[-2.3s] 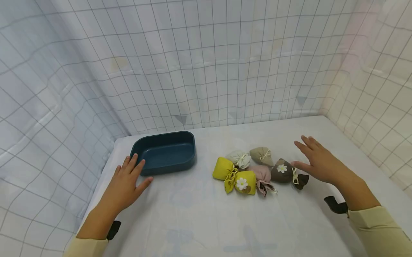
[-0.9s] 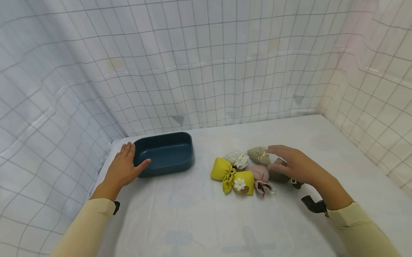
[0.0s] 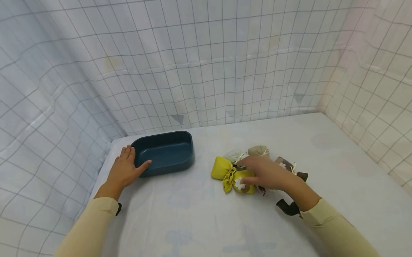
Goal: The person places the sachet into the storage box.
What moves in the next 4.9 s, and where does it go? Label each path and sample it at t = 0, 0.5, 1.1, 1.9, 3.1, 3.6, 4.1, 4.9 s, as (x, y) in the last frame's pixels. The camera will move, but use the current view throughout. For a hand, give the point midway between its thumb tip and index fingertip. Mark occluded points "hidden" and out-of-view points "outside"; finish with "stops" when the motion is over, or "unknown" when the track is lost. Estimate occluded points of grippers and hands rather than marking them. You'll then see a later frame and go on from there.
yellow sachet with white flower: (242, 182) (242, 182) (241, 183) (240, 184) (237, 180) (226, 170) (212, 155) (193, 140)
right hand: (232, 173) (228, 177) (227, 179) (228, 181) (224, 177) (214, 167) (202, 153) (184, 136)

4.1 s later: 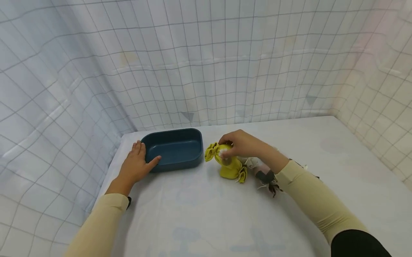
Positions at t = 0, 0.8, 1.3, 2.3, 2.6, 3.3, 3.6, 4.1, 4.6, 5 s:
yellow sachet with white flower: (223, 154) (204, 138) (192, 135) (186, 136) (185, 137) (184, 140) (189, 142) stops
right hand: (213, 151) (195, 133) (184, 129) (180, 131) (179, 132) (178, 136) (182, 132) (188, 126) (193, 123) (203, 126)

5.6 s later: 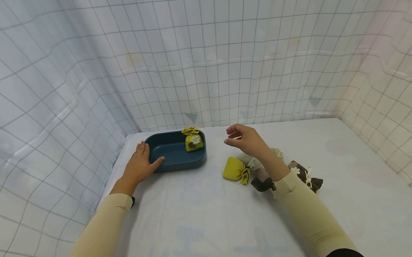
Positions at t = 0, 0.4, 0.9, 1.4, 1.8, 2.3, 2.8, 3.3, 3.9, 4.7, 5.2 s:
right hand: (218, 137) (224, 148) (228, 158) (230, 161) (231, 163) (230, 165) (229, 166) (229, 165) (228, 167) (224, 169) (224, 164)

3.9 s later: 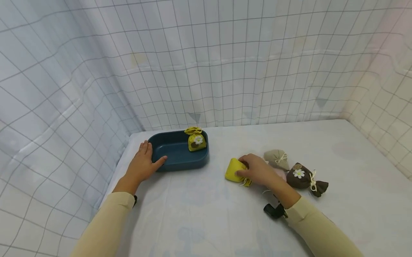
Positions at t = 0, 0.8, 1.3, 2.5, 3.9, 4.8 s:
plain yellow sachet: (236, 171) (234, 172) (234, 172) (230, 157) (213, 140) (196, 141)
right hand: (230, 168) (226, 169) (226, 165) (223, 151) (202, 136) (185, 138)

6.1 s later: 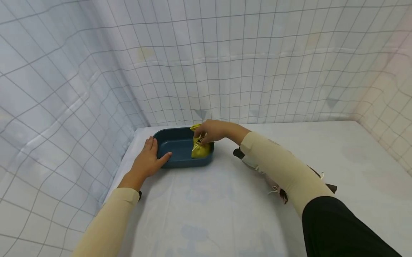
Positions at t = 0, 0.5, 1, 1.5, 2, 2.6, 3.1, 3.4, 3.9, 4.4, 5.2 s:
right hand: (192, 142) (208, 135) (225, 129) (233, 137) (236, 145) (240, 153) (244, 159) (244, 160) (245, 160) (243, 159) (243, 154)

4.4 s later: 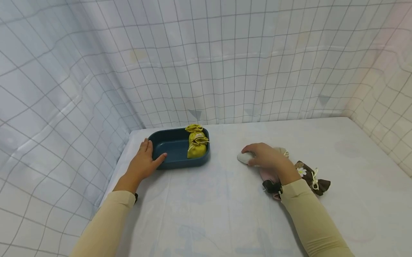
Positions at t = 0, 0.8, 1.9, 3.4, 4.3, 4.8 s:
white sachet: (247, 158) (245, 155) (228, 138) (185, 142) (173, 149) (176, 154)
right hand: (238, 157) (238, 153) (222, 137) (177, 139) (163, 145) (165, 151)

